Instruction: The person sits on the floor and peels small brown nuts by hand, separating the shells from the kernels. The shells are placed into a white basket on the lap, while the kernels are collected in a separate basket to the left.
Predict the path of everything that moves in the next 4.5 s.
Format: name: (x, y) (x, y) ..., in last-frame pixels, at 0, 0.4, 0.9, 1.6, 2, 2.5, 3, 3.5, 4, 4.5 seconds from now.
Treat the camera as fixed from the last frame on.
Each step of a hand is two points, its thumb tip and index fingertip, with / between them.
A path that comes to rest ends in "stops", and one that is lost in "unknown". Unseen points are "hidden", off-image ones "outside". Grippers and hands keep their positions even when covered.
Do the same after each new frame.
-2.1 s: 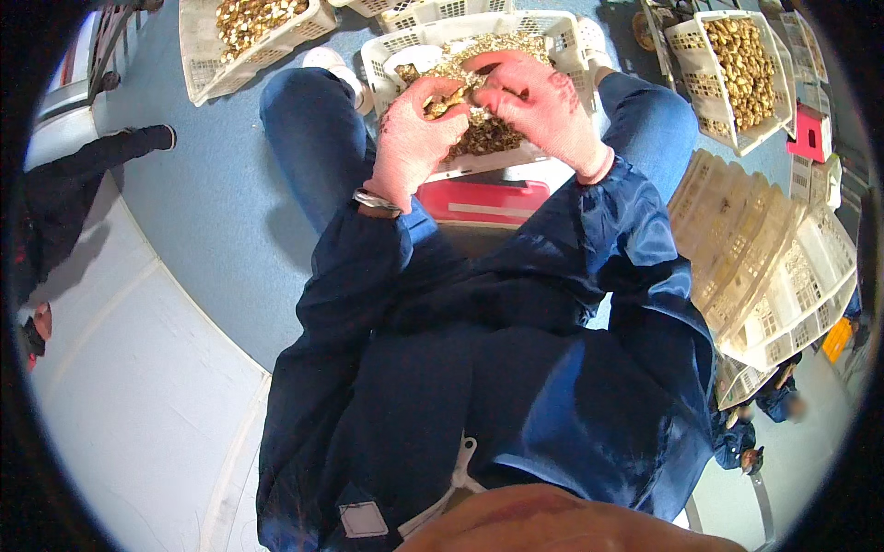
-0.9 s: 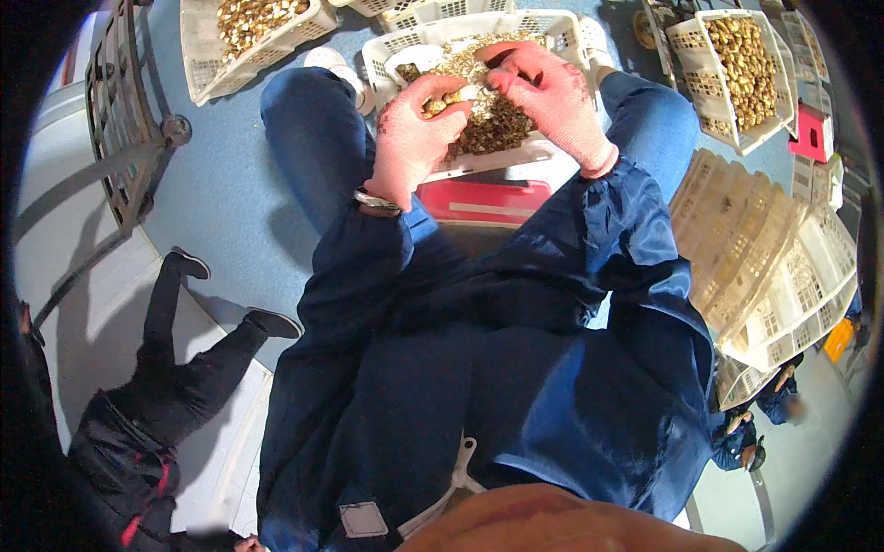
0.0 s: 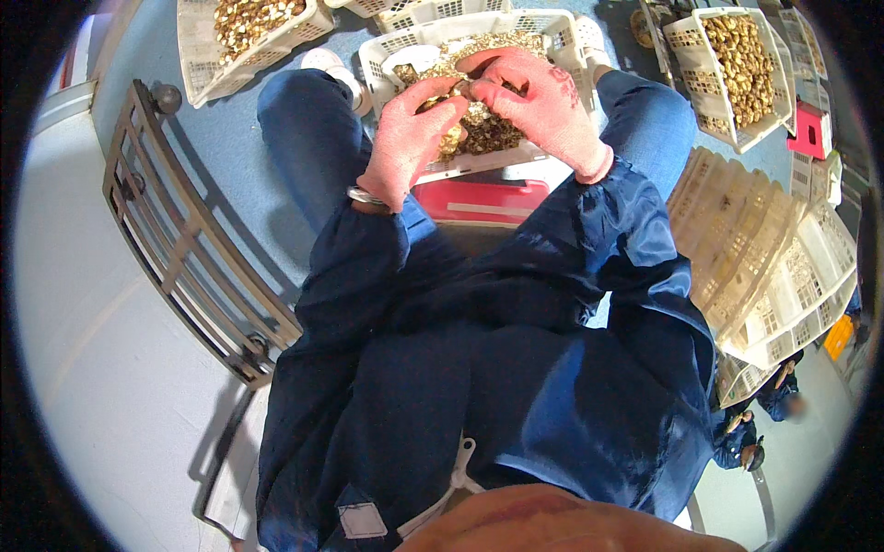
handful of small brown nuts: (447, 124) (442, 124) (438, 119) (428, 102) (435, 107) (305, 9) (436, 99) (443, 88) (430, 99) (433, 118)
small metal peeling knife: (467, 84) (483, 67) (475, 77) (481, 67) (497, 63) (500, 58) (484, 58) stops
left hand: (462, 99)/(462, 88) (457, 100)/(456, 87) (453, 102)/(452, 85) (450, 103)/(448, 78) (460, 97)/(456, 72) outside (456, 66)/(489, 33) (462, 63)/(472, 26) (441, 60)/(461, 54) (450, 75)/(467, 62)
right hand: (481, 87)/(485, 85) (490, 77)/(490, 74) (477, 85)/(486, 89) (486, 75)/(490, 74) (507, 63)/(511, 68) (515, 58)/(510, 63) (498, 57)/(493, 65) (510, 47)/(498, 54) (504, 60)/(496, 70) (494, 74)/(494, 65)

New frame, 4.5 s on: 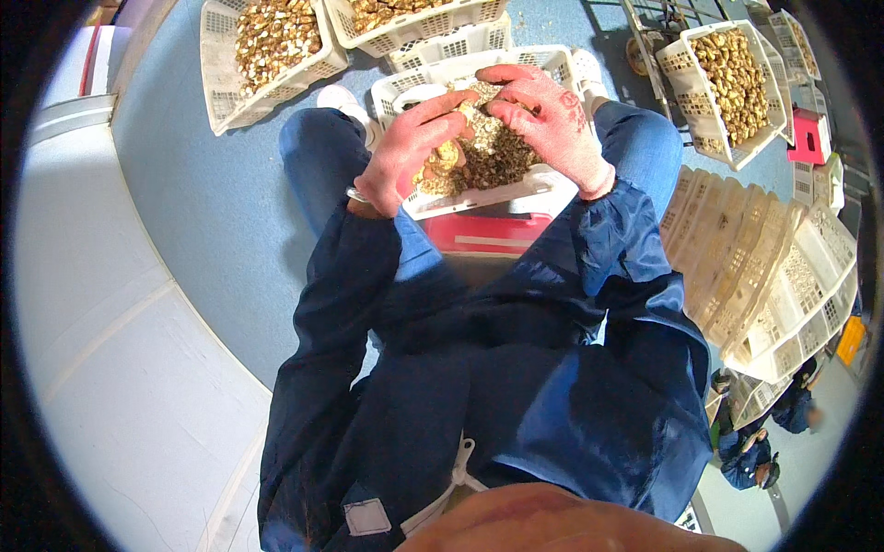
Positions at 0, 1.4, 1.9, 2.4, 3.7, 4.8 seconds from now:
handful of small brown nuts: (442, 156) (445, 130) (445, 132) (442, 162) (437, 124) (431, 122)
small metal peeling knife: (488, 99) (475, 108) (480, 110) (483, 108) (484, 98) (465, 107)
left hand: (456, 116)/(472, 103) (462, 133)/(459, 108) (467, 123)/(464, 106) (456, 123)/(468, 110) (456, 127)/(449, 106) (452, 119)/(437, 102)
right hand: (495, 115)/(495, 106) (481, 117)/(486, 114) (490, 105)/(493, 119) (491, 114)/(491, 114) (488, 106)/(494, 105) (472, 112)/(489, 120)

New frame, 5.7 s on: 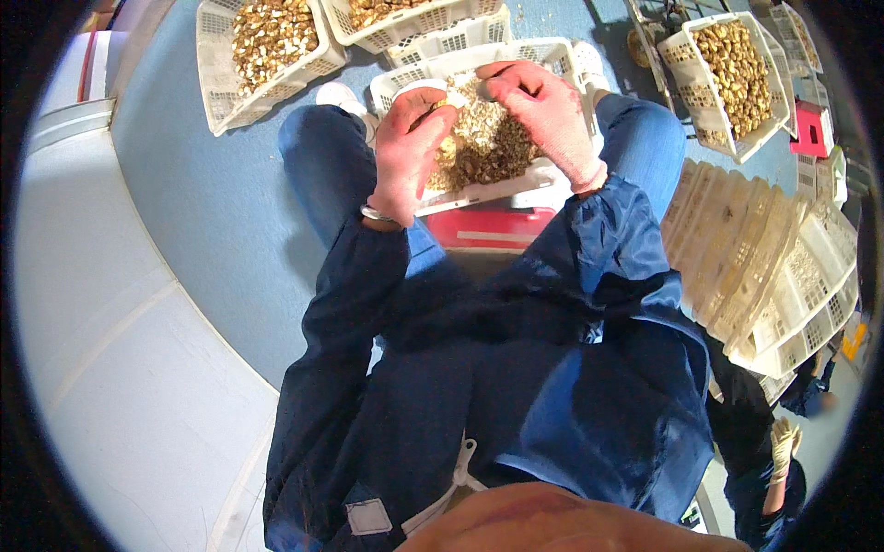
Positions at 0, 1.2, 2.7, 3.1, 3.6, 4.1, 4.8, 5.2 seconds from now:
handful of small brown nuts: (443, 135) (438, 94) (453, 131) (456, 131) (459, 128) (458, 130) (458, 128) (456, 113)
left hand: (448, 114)/(440, 97) (442, 71)/(452, 53) (468, 91)/(479, 83) (473, 107)/(481, 87) (475, 114)/(479, 92) (473, 117)/(479, 94) (476, 118)/(477, 98) (478, 123)/(476, 94)
right hand: (496, 86)/(489, 81) (480, 91)/(479, 96) (499, 108)/(501, 108) (504, 104)/(503, 103) (499, 103)/(498, 99) stops

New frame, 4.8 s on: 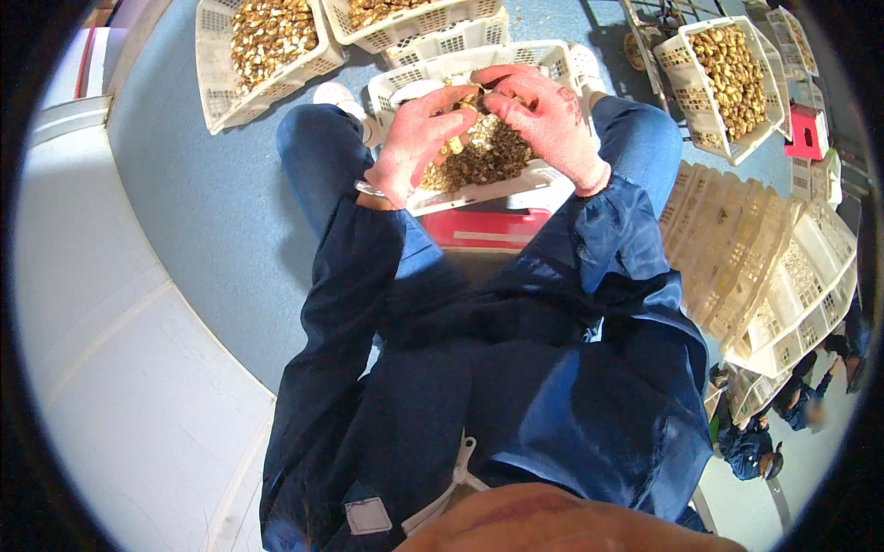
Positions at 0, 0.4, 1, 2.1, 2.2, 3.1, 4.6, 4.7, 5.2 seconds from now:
handful of small brown nuts: (456, 126) (455, 110) (454, 110) (448, 111) (452, 111) (446, 110) stops
small metal peeling knife: (483, 98) (489, 91) (485, 89) (480, 94) (481, 97) (485, 91) (485, 86) (495, 79) (496, 80)
left hand: (474, 115)/(475, 96) (476, 121)/(474, 92) (471, 122)/(469, 95) (462, 114)/(455, 83) (467, 115)/(462, 84) (470, 113)/(471, 86) (469, 113)/(461, 91) (467, 113)/(457, 87) (466, 113)/(454, 94)
right hand: (493, 102)/(493, 100) (495, 96)/(496, 95) (495, 94)/(500, 95) (493, 96)/(493, 94) (492, 98)/(496, 101) (494, 94)/(496, 98) (494, 90)/(497, 92) stops

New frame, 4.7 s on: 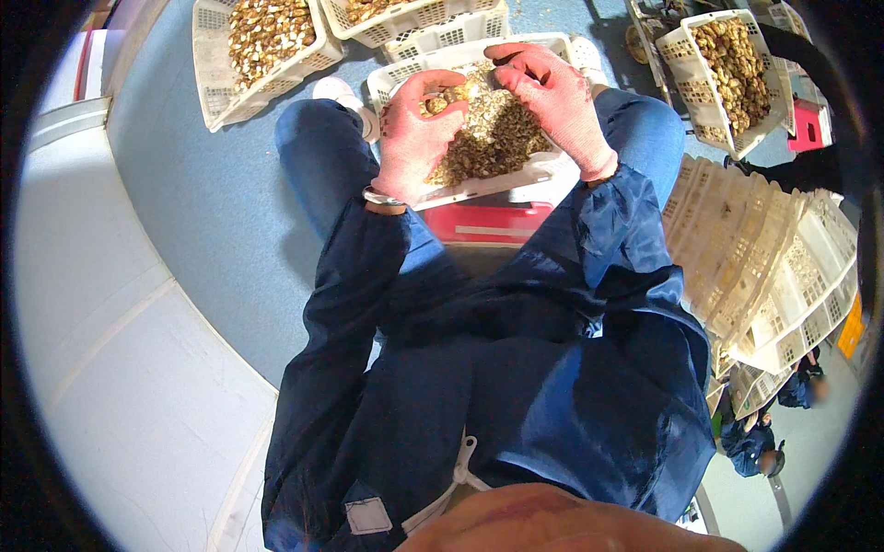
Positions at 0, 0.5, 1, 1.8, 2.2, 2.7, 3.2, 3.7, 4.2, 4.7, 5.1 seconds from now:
handful of small brown nuts: (441, 102) (440, 105) (440, 107) (432, 105) (430, 104) (432, 106) (432, 107) (442, 130) (437, 127) (272, 34) (412, 79)
small metal peeling knife: (495, 72) (495, 73) (494, 71) (495, 72) (491, 74) (495, 72) (498, 72) (494, 71) (503, 67) (514, 72) (491, 82)
left hand: (467, 107)/(456, 81) (466, 107)/(453, 88) (460, 106)/(453, 96) (461, 108)/(446, 96) (456, 111)/(444, 95) (459, 107)/(446, 94) (456, 108)/(446, 89) (462, 99)/(457, 87) (458, 138)/(458, 90) (236, 16)/outside (411, 52)/(427, 36)
right hand: (499, 79)/(501, 81) (497, 81)/(498, 82) (498, 79)/(496, 78) (501, 82)/(499, 82) (497, 85)/(496, 79) (499, 83)/(496, 77) (506, 78)/(499, 69) (507, 77)/(495, 68) (512, 70)/(504, 63) (523, 70)/(515, 69) (505, 79)/(503, 88)

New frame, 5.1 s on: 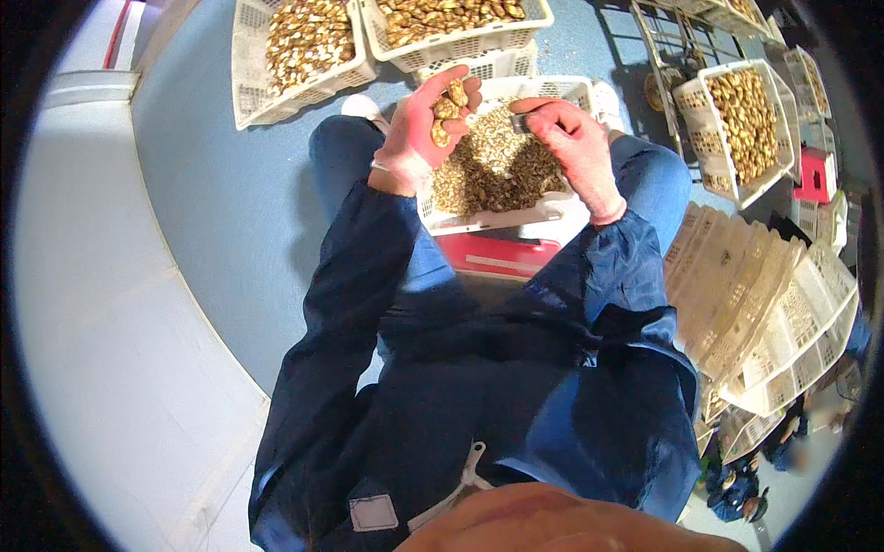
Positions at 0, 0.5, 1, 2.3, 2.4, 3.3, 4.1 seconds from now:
handful of small brown nuts: (447, 110) (468, 129) (482, 155) (482, 138) (481, 138) (478, 169) (475, 171)
small metal peeling knife: (521, 123) (501, 132) (520, 121) (515, 124) (527, 113) (523, 122) (521, 127)
left hand: (450, 85)/(465, 72) (475, 101)/(478, 79) (499, 128)/(507, 118) (498, 140)/(498, 119) (497, 138)/(496, 119) (498, 141)/(508, 126) (501, 140)/(507, 127)
right hand: (533, 122)/(530, 130) (513, 134)/(506, 130) (531, 124)/(526, 122) (524, 125)/(522, 124) (534, 116)/(532, 114) (530, 135)/(532, 133) (528, 138)/(529, 133)

